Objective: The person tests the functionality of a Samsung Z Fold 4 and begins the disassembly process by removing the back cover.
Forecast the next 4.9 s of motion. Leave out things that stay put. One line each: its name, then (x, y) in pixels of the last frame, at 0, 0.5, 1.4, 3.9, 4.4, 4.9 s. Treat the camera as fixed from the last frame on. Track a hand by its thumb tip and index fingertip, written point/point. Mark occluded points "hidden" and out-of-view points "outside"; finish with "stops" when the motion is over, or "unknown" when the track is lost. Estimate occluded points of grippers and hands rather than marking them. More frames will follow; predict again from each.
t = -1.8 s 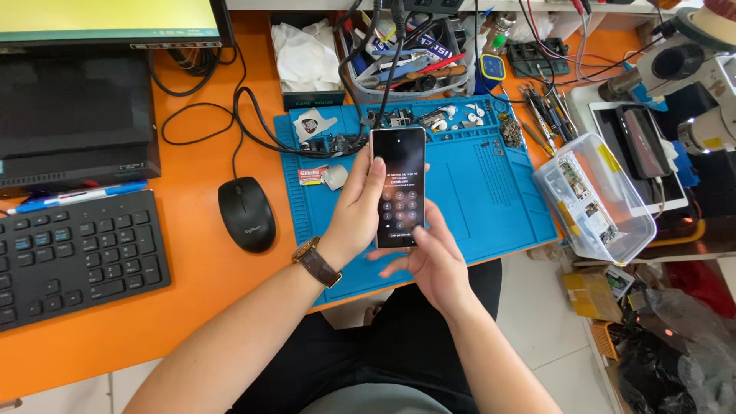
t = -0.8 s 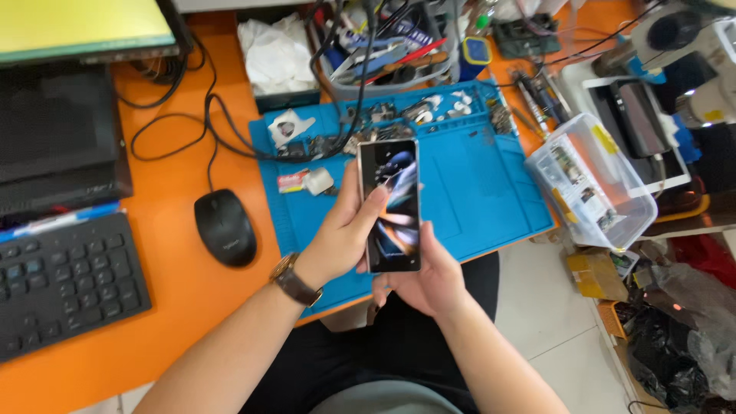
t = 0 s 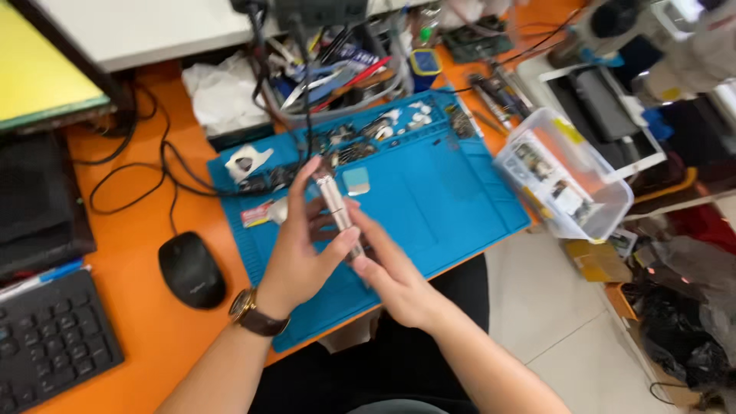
Samsung Z Fold foldable phone: (339, 215) (343, 231) (351, 231) (319, 204) (334, 215) (334, 203)
left hand: (356, 234)/(320, 164) (359, 244)/(338, 178) (359, 255)/(345, 199) (263, 204)/(266, 186) (278, 199)/(284, 175) (260, 192)/(274, 155)
right hand: (359, 265)/(347, 214) (367, 245)/(354, 221) (366, 221)/(354, 212) (370, 174)/(347, 168) (380, 171)/(360, 164) (357, 253)/(377, 186)

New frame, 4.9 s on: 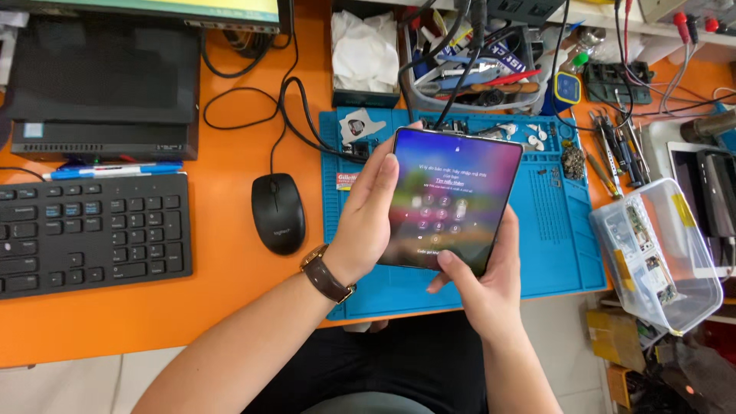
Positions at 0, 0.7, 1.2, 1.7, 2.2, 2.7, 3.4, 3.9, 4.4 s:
left hand: (388, 165)/(410, 132) (404, 175)/(439, 166) (394, 165)/(436, 162) (434, 195)/(443, 182) (395, 180)/(432, 174) (400, 189)/(425, 172) (455, 232)/(446, 161) (459, 239)/(446, 163) (472, 257)/(454, 161)
right hand: (449, 258)/(490, 197) (444, 272)/(479, 211) (443, 280)/(476, 213) (452, 260)/(472, 211) (487, 255)/(469, 218) (478, 254)/(462, 214) (431, 266)/(458, 203) (425, 273)/(440, 210) (435, 273)/(421, 241)

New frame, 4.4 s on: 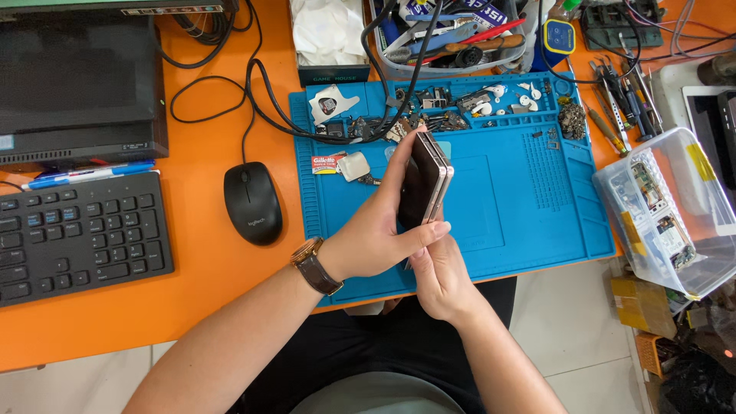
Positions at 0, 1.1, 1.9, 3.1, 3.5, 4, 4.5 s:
Samsung Z Fold foldable phone: (423, 190) (412, 203) (409, 209) (408, 207) (406, 208) (406, 209) (410, 191)
left hand: (446, 235)/(421, 135) (369, 162)/(440, 173) (381, 167)/(428, 169) (370, 171)/(426, 168) (367, 167)/(425, 169) (366, 169)/(427, 169) (388, 164)/(403, 125)
right hand: (424, 254)/(409, 222) (437, 228)/(445, 174) (429, 235)/(425, 189) (412, 260)/(441, 180) (435, 251)/(444, 185) (434, 247)/(443, 181) (450, 229)/(419, 190)

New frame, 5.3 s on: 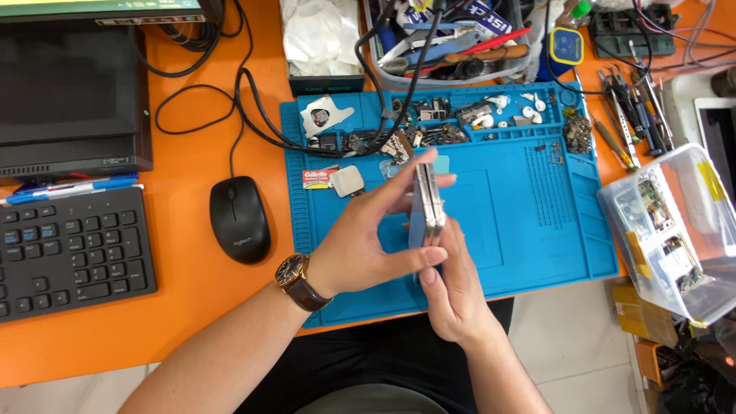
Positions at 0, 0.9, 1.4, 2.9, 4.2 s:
left hand: (444, 258)/(436, 155) (439, 243)/(436, 174) (423, 230)/(426, 162) (379, 192)/(400, 154) (378, 189)/(403, 158)
right hand: (428, 273)/(415, 228) (437, 263)/(437, 203) (440, 259)/(443, 205) (468, 243)/(457, 208) (476, 245)/(467, 217)

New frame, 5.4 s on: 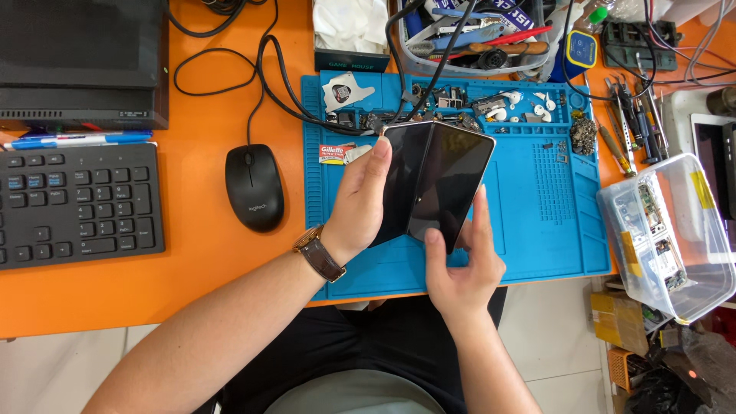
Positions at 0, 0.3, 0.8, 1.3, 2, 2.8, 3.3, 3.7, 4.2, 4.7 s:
Samsung Z Fold foldable phone: (428, 184) (424, 183) (433, 191) (447, 196) (449, 192) (438, 190) stops
left hand: (379, 163)/(405, 168) (380, 161)/(406, 163) (387, 158)/(404, 188) (428, 168)/(439, 176) (405, 169)/(416, 141) (371, 164)/(383, 145) (377, 164)/(393, 145) (404, 178)/(424, 169) (429, 191)/(434, 161) (428, 191)/(431, 158)
right hand: (439, 234)/(484, 198) (439, 233)/(481, 193) (460, 230)/(470, 197) (489, 226)/(487, 192) (477, 226)/(511, 183) (478, 224)/(499, 188) (482, 223)/(505, 191) stops

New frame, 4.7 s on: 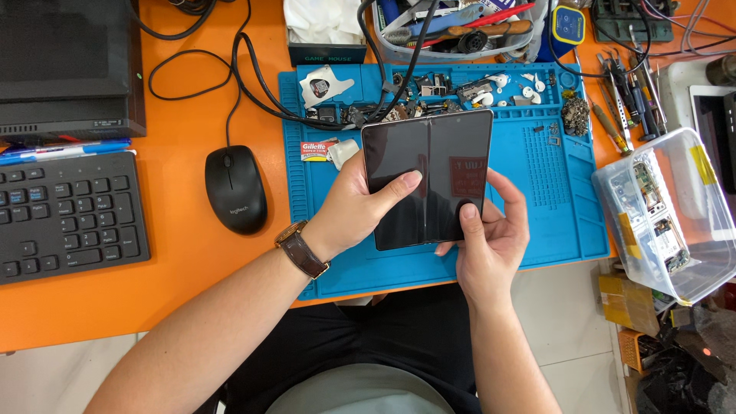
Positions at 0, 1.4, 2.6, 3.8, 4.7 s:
Samsung Z Fold foldable phone: (428, 179) (423, 182) (425, 179) (252, 402) (233, 408)
left hand: (411, 183)/(413, 148) (405, 172)/(404, 140) (405, 172)/(412, 144) outside/(205, 367) outside/(183, 351)
right hand: (472, 213)/(492, 179) (468, 212)/(483, 179) (470, 211)/(488, 175) outside/(321, 340) (318, 413)/(317, 337)

